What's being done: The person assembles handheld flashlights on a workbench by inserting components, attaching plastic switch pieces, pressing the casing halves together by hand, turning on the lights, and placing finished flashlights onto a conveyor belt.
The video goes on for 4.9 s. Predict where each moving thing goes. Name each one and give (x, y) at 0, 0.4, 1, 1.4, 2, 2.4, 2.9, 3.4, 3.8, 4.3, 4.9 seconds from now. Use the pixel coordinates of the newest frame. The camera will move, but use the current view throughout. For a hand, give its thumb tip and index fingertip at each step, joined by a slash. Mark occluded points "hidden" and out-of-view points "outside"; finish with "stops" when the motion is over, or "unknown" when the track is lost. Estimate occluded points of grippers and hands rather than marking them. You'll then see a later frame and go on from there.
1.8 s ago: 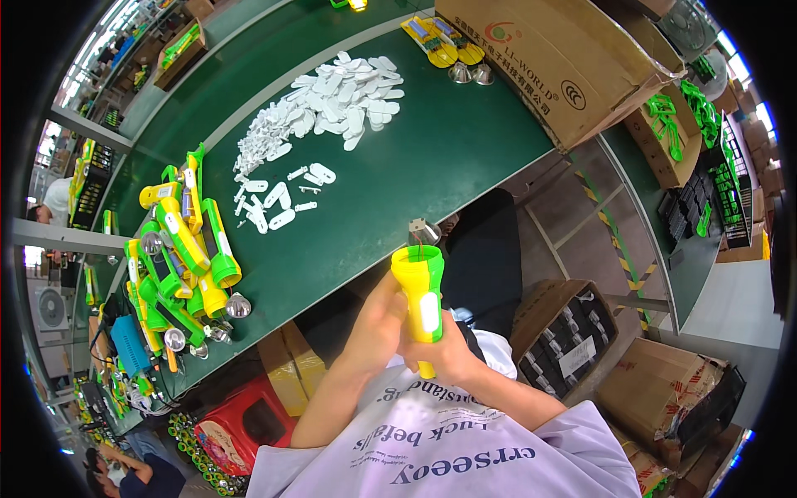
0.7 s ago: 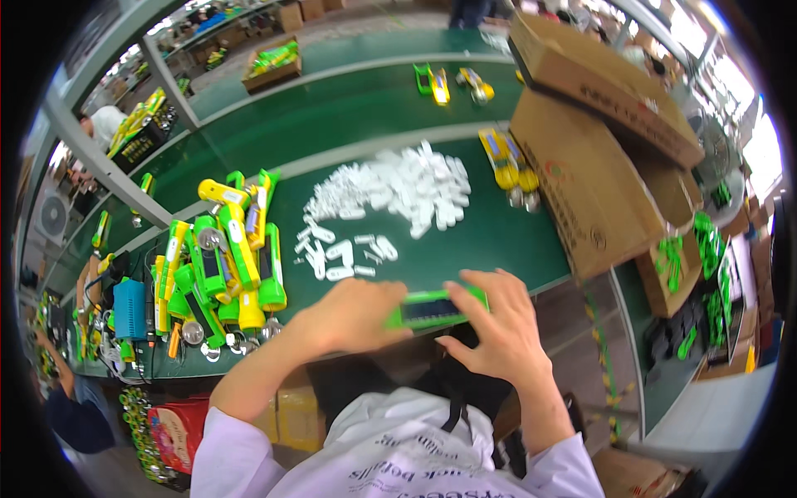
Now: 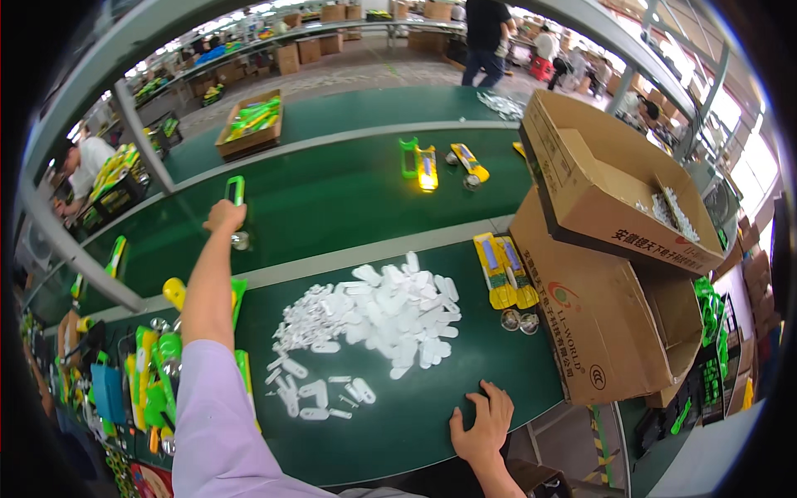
green and yellow flashlight: (235, 203) (212, 218) stops
green and yellow flashlight: (422, 164) (422, 164) (388, 171) (384, 290) (389, 463) (386, 461) (385, 472) (401, 490) (412, 495) stops
left hand: (241, 209)/(228, 210) (380, 154)/(345, 144) (399, 179)/(370, 157) (397, 311)/(378, 261) (384, 485)/(366, 446) (387, 482)/(360, 443) (357, 476)/(350, 451) (371, 489)/(377, 471) outside/(388, 483) outside/(376, 476) outside/(393, 486)
right hand: (458, 414)/(472, 399) (453, 417)/(467, 401) (451, 414)/(464, 399) (452, 414)/(464, 396) (422, 429)/(424, 428) (416, 467)/(412, 473) (407, 471)/(392, 473) (420, 478)/(402, 474) (426, 481)/(410, 487) (440, 480)/(417, 478) (425, 497)/(416, 476)

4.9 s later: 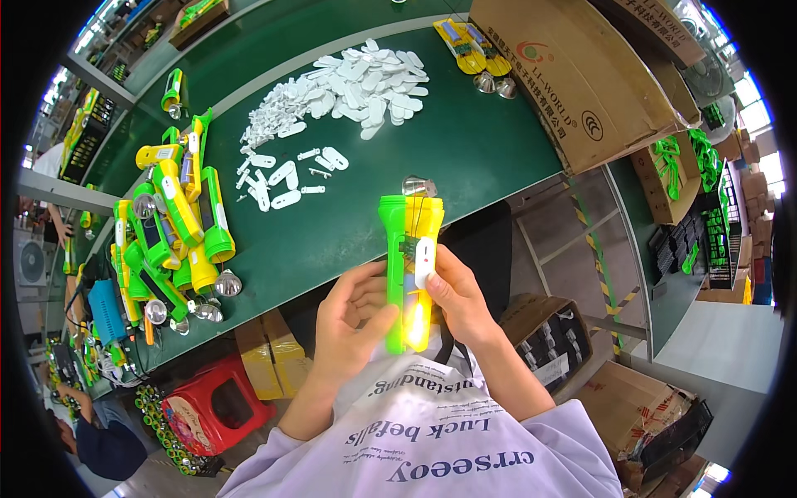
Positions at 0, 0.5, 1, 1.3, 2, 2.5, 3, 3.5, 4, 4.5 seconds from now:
green and yellow flashlight: (410, 270) (412, 265) (405, 268) (428, 264) (461, 261) (468, 270) (467, 270) (475, 270) (461, 265) (463, 268)
white oval plastic cover: hidden hidden hidden hidden hidden hidden hidden (368, 107) (339, 160) (347, 162)
left hand: (395, 310)/(383, 265) (402, 313)/(386, 265) (396, 302)/(389, 264) (399, 296)/(417, 268) (333, 189)/(342, 177) (346, 161)/(350, 158) (326, 138)/(317, 134) (372, 117)/(358, 104) (337, 170)/(335, 147) (344, 174)/(344, 154)
right hand: (422, 272)/(408, 249) (415, 278)/(409, 250) (409, 291)/(395, 265) (409, 307)/(413, 257) (425, 282)/(452, 250) (436, 293)/(462, 256) (436, 294)/(459, 257) (442, 292)/(468, 258) (432, 290)/(453, 253) (433, 291)/(455, 256)

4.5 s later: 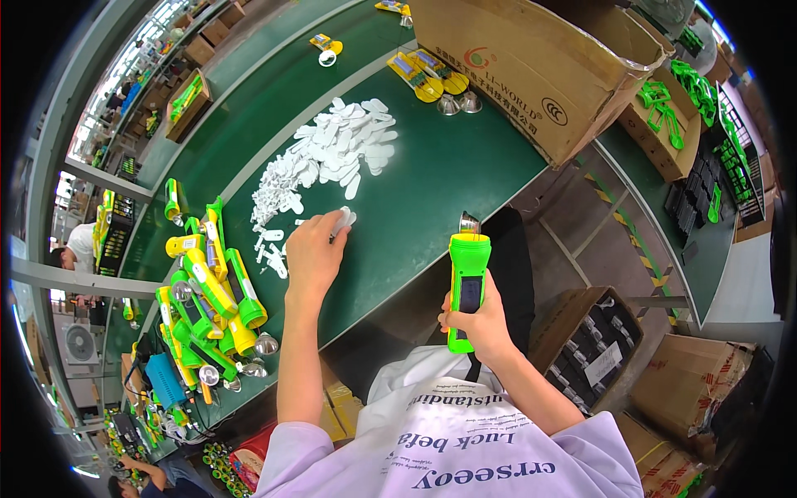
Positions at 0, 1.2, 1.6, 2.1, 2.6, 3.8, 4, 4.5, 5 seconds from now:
green and yellow flashlight: (467, 291) (461, 294) (460, 294) (459, 296) (458, 302) (440, 315) (435, 299) (436, 308) (432, 310)
white oval plastic cover: (342, 220) (343, 280) (345, 284) (343, 278) (397, 294) (424, 314) (419, 316) (420, 331) (430, 326)
left hand: (343, 231)/(338, 214) (335, 278)/(332, 264) (335, 271)/(333, 248) (343, 289)/(338, 268) (390, 309)/(389, 287) (442, 309)/(432, 297) (442, 306)/(428, 301) (446, 320)/(416, 300) (439, 317)/(410, 306)
right hand: (442, 319)/(458, 282) (438, 320)/(451, 283) (438, 321)/(452, 285) (436, 323)/(449, 286) (434, 337)/(442, 289) (426, 353)/(426, 298) (425, 342)/(433, 307) (420, 345)/(432, 317) (422, 356)/(419, 318)

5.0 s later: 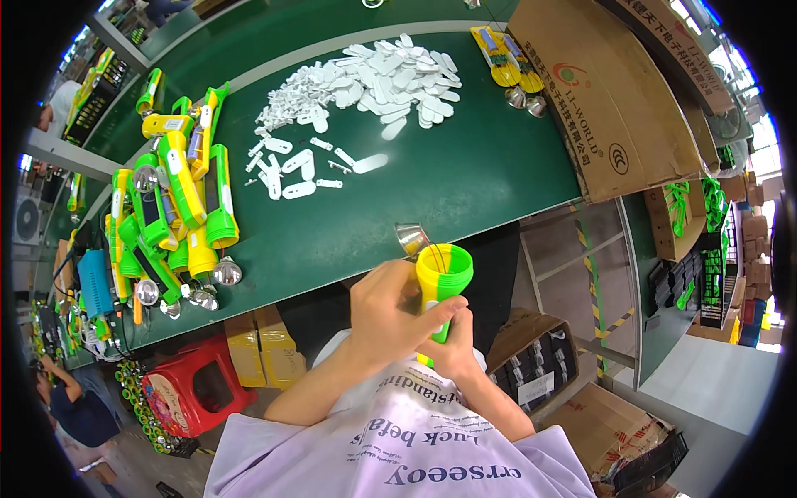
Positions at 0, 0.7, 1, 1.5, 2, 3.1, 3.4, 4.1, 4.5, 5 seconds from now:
green and yellow flashlight: (440, 293) (458, 285) (464, 289) (459, 287) (445, 287) (427, 284) (424, 285) (417, 286) (436, 299) (419, 292)
white oval plastic cover: (431, 308) (473, 284) (481, 286) (480, 288) (464, 286) (439, 284) (433, 286) (434, 292) (462, 290) (428, 293)
small white switch piece: hidden hidden (276, 124) (378, 205) (435, 292) (409, 276) (404, 279) hidden hidden hidden
left hand: (454, 303)/(423, 282) (320, 170)/(322, 163) (279, 131)/(273, 125) (375, 197)/(376, 197) (427, 288)/(432, 284) (403, 269)/(411, 239) (408, 265)/(421, 245) (402, 278)/(429, 253) (443, 268)/(458, 252) (400, 266)/(424, 259)
right hand: (409, 336)/(414, 294) (437, 325)/(431, 294) (444, 330)/(440, 305) (452, 333)/(437, 298) (429, 348)/(417, 318) (404, 333)/(399, 302) (400, 333)/(401, 313) (404, 331)/(404, 305) (421, 326)/(419, 313) (394, 334)/(397, 318)

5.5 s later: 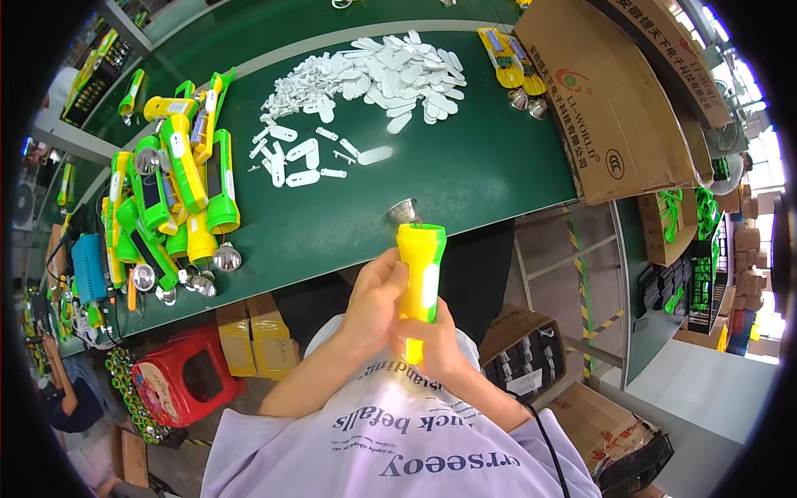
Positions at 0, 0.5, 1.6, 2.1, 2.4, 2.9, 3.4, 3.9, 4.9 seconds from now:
green and yellow flashlight: (420, 286) (418, 283) (371, 187) (213, 16) (204, 26) (174, 41) stops
yellow casing half with reflector: outside outside outside outside outside outside outside outside (513, 49)
left hand: (402, 254)/(424, 256) (400, 249)/(421, 252) (341, 225)/(321, 176) (227, 25)/(214, 45) (240, 14)/(217, 20) outside outside (339, 0)/outside (534, 51)/(517, 64)
right hand: (395, 326)/(398, 312) (400, 321)/(397, 303) (484, 204)/(496, 162) (466, 187)/(471, 191) (469, 190)/(473, 193) (465, 189)/(469, 190) (471, 182)/(475, 184) (472, 189)/(476, 190) (460, 183)/(465, 185)

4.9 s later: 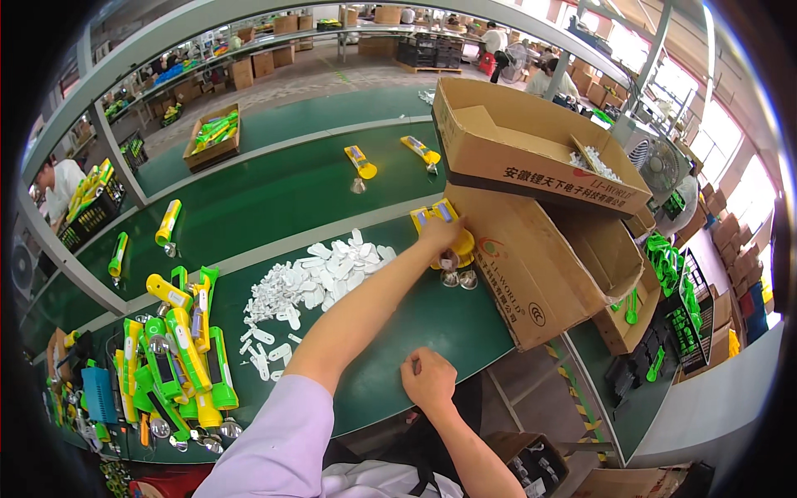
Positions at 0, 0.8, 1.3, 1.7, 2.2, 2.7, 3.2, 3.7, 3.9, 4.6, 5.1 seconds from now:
yellow casing half with reflector: (360, 162) (372, 163) (403, 163) (449, 216) (438, 238) (438, 238) (438, 238) (438, 238) (438, 238) hidden hidden
yellow casing half with reflector: (420, 149) (420, 149) (420, 149) (420, 149) (420, 149) (420, 149) (417, 156) (418, 150) (438, 173) (427, 229) hidden
left hand: (469, 219)/(457, 234) (385, 160)/(360, 160) (417, 152)/(414, 164) (449, 205)/(450, 210) (431, 242)/(432, 244) (406, 210)/(404, 219) (429, 149)/(396, 147) (430, 145)/(408, 152) (449, 166)/(427, 177) (422, 216)/(400, 208) unknown
right hand: (415, 362)/(420, 364) (420, 368)/(424, 368) (411, 362)/(418, 361) (409, 359)/(416, 360) (413, 360)/(419, 359) (414, 363)/(419, 362) (416, 379)/(421, 375) (413, 365)/(419, 364) (413, 361)/(419, 361) (406, 356)/(413, 353) (422, 342)/(428, 341)

